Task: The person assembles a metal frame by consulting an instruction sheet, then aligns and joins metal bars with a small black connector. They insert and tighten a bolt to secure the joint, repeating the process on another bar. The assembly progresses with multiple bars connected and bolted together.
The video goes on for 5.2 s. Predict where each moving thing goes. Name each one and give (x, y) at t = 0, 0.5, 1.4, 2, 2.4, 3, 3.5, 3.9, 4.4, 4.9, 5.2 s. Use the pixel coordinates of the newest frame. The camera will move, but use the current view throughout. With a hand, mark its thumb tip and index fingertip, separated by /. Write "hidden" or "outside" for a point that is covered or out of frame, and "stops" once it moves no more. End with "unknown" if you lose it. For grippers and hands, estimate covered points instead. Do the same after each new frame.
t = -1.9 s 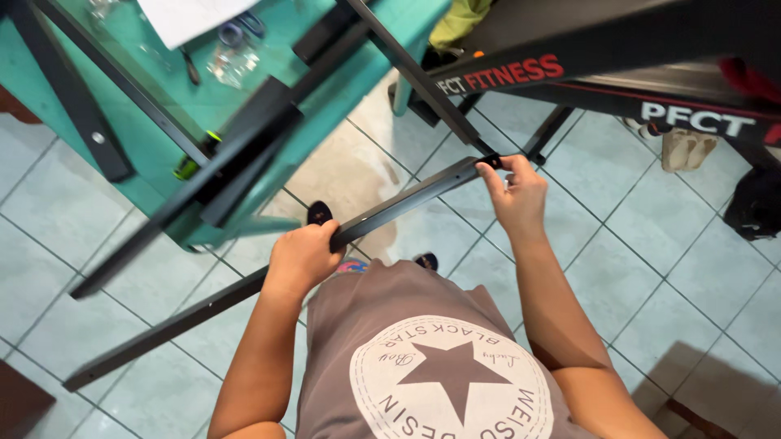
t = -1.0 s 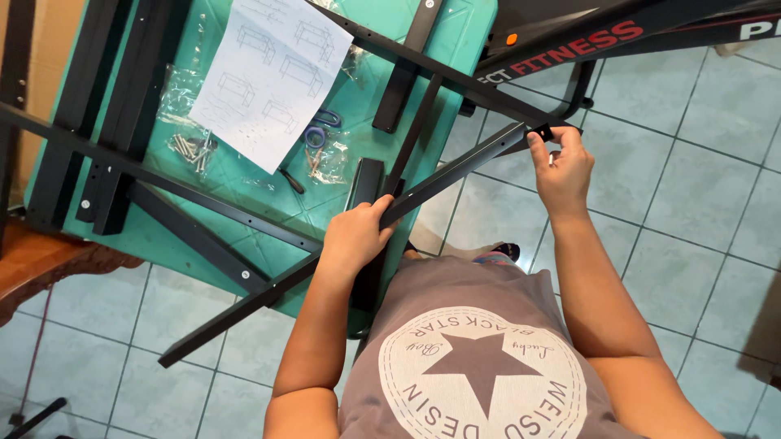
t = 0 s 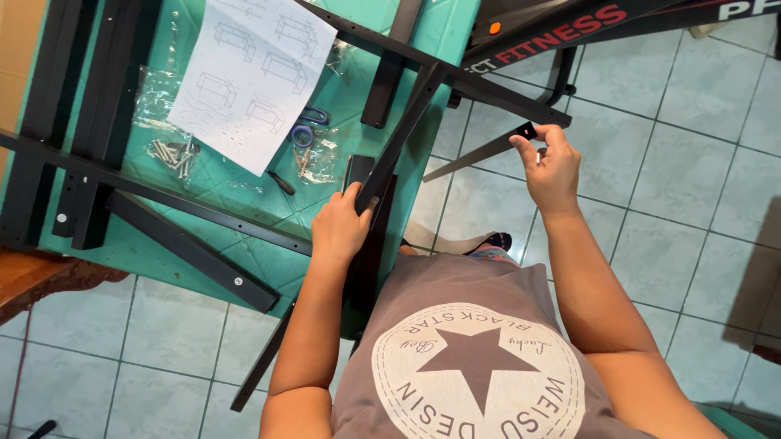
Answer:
black square metal tube: (482, 152) (480, 150) (482, 159) (482, 160) (494, 181) (483, 179) (494, 189) (489, 193) (491, 193) (487, 193) (483, 191)
small silver hex key: (539, 156) (547, 156) (540, 160) (530, 181) (530, 209) (560, 195) (554, 206) (562, 203) (558, 204) (540, 205) (536, 204)
left hand: (371, 204)/(358, 184) (373, 202)/(359, 187) (375, 196)/(356, 174) (407, 177)/(396, 142) (484, 200)/(492, 165) (484, 197)/(490, 167) (495, 206)/(498, 177) (504, 207)/(505, 174) (501, 207)/(505, 176) (489, 208)/(490, 181) (484, 207)/(486, 180)
right hand: (511, 136)/(527, 137) (520, 136)/(527, 123) (509, 143)/(520, 135) (498, 170)/(511, 150) (493, 197)/(507, 170) (536, 169)/(525, 159) (504, 209)/(507, 178) (516, 203)/(513, 180) (511, 205)/(510, 181) (493, 210)/(499, 188) (489, 207)/(497, 180)

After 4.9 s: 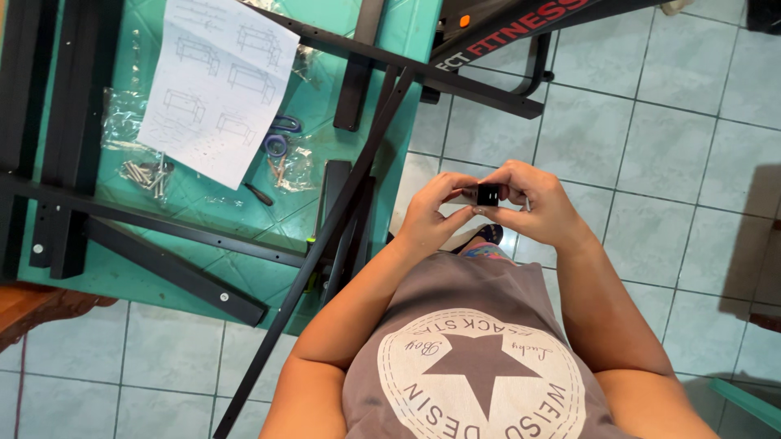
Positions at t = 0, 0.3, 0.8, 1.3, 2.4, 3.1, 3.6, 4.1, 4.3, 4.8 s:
black square metal tube: (473, 194) (469, 193) (449, 193) (445, 184) (440, 184) (431, 184) (432, 184) (440, 193) (441, 192) (442, 199)
white instruction sheet: (218, 88) (218, 88) (218, 88) (218, 88) (260, 130) (194, 160) stops
left hand: (477, 209)/(476, 181) (471, 208)/(471, 181) (445, 209)/(438, 181) (333, 186)/(315, 163) (398, 174)/(376, 148) (385, 202)/(392, 155) (416, 197)/(402, 158) (448, 205)/(442, 168) (448, 202)/(442, 168) (455, 208)/(447, 171)
right hand: (481, 211)/(484, 189) (476, 209)/(482, 181) (456, 205)/(461, 182) (456, 178)/(473, 167) (449, 178)/(465, 167) (444, 180)/(462, 170) (444, 180)/(467, 175) (439, 195)/(478, 192) (441, 202)/(474, 188) (447, 199)/(473, 190)

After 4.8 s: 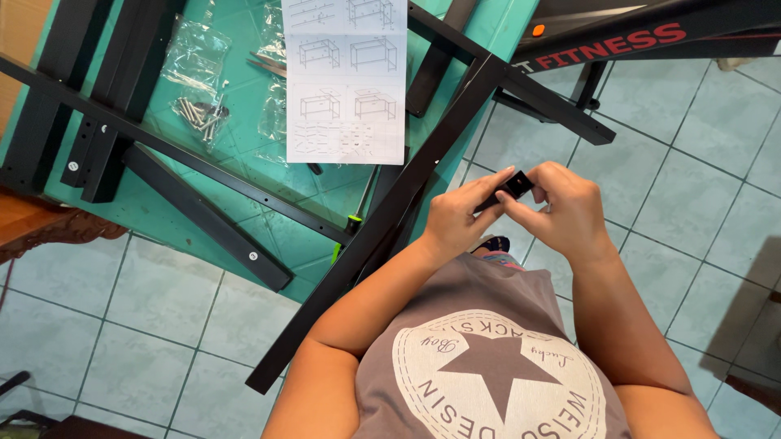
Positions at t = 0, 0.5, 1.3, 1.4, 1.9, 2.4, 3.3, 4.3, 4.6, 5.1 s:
long black metal bar: (382, 219) (382, 219) (382, 219) (382, 219) (382, 219) (382, 219) (382, 219) (392, 292) (405, 305) (416, 313)
black square metal tube: (498, 194) (500, 191) (489, 192) (489, 194) (497, 197) (500, 200) (492, 197) (502, 204) (501, 220) (513, 219)
left hand: (507, 205)/(510, 166) (512, 201)/(508, 175) (523, 232)/(509, 168) (514, 229)/(508, 171) (519, 213)/(518, 183) (515, 215)/(514, 183) (494, 217)/(491, 181) (427, 226)/(416, 190) (419, 243)/(423, 207) (433, 244)/(432, 214)
right hand: (503, 194)/(532, 190) (511, 191)/(544, 192) (519, 190)/(553, 191) (517, 192)/(551, 193) (520, 199)/(552, 198) (521, 201)/(551, 199) (514, 201)/(539, 195) (539, 199)/(570, 193) (531, 209)/(558, 202) (537, 202)/(560, 197)

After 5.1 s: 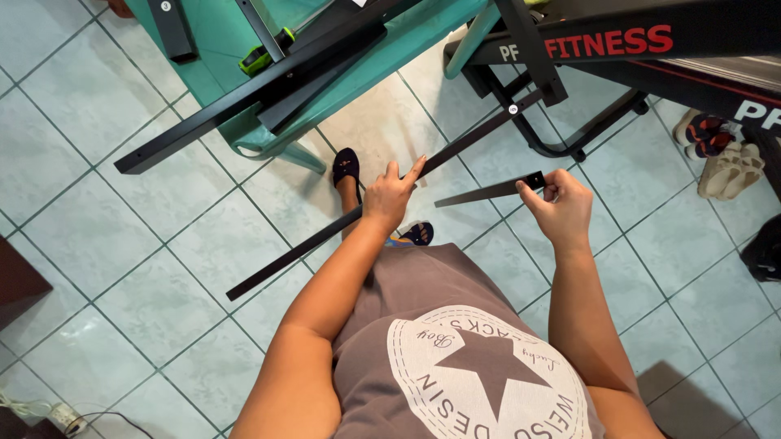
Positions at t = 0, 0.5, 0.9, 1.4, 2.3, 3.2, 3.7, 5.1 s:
long black metal bar: (388, 198) (386, 205) (386, 206) (392, 211) (391, 214) (394, 210) (394, 209) (376, 205)
black square metal tube: (493, 190) (494, 178) (490, 174) (506, 158) (558, 117) (558, 111) (559, 112) (527, 139)
left hand: (409, 186)/(426, 156) (407, 192)/(430, 165) (405, 194)/(430, 165) (410, 198)/(432, 172) (408, 199)/(430, 173) (412, 201)/(430, 175) (414, 202)/(431, 176) (406, 199)/(419, 169)
right hand: (520, 184)/(540, 189) (532, 172)/(548, 179) (529, 166)/(543, 171) (551, 148)/(560, 151) (554, 119)/(559, 123) (551, 116)/(556, 110) (552, 119)/(558, 113) (562, 124)/(572, 127)

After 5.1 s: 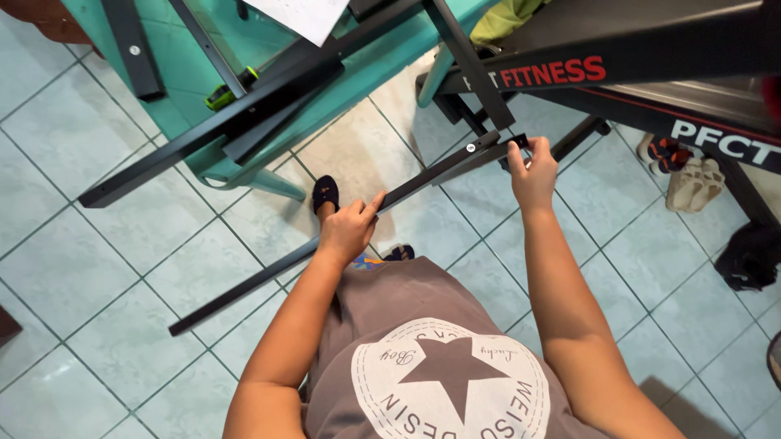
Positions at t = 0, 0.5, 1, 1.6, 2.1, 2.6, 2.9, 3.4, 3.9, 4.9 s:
long black metal bar: (344, 228) (306, 167) (298, 141) (303, 145) (297, 151) (303, 175) stops
black square metal tube: (482, 159) (475, 124) (443, 87) (431, 97) (407, 79) (303, 56) (293, 59) (288, 50) (343, 68) (492, 177)
long silver bolt: hidden hidden hidden hidden hidden hidden hidden outside outside (523, 152)
left hand: (374, 221)/(384, 192) (347, 135)/(345, 100) (321, 88)/(321, 60) (319, 86)/(320, 66) (329, 81)/(317, 44) (302, 49)/(309, 41) (256, 34)/(281, 41) (268, 27)/(294, 38) (323, 30)/(350, 52) (502, 170)/(511, 156)
right hand: (511, 143)/(520, 146) (530, 98)/(540, 93) (499, 57)/(500, 55) (526, 66)/(499, 51) (467, 45)/(446, 40) outside outside outside outside (530, 160)/(546, 149)

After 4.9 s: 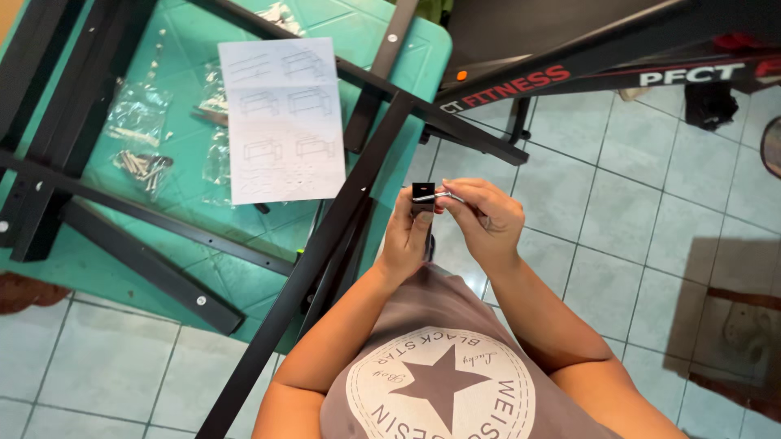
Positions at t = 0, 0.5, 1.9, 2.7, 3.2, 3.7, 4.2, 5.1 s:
black square metal tube: (425, 219) (486, 217) (495, 226) (476, 226) (452, 221) (447, 217) (440, 214) (408, 196)
long silver bolt: (432, 196) (518, 207) (521, 224) (491, 221) (505, 213) (514, 207) hidden hidden
small silver hex key: (488, 223) (564, 244) (573, 262) (551, 250) (559, 234) hidden hidden hidden
left hand: (429, 210)/(431, 188) (504, 219)/(504, 179) (503, 235)/(499, 194) (483, 233)/(474, 193) (461, 225)/(441, 183) (457, 225)/(435, 182) (445, 228)/(425, 178) (407, 217)/(409, 186)
right hand: (443, 198)/(448, 184) (527, 211)/(536, 204) (528, 228)/(538, 218) (502, 226)/(511, 217) (519, 209)/(522, 202) (517, 201)/(510, 189) (439, 228)/(439, 201) (404, 205)/(408, 187)

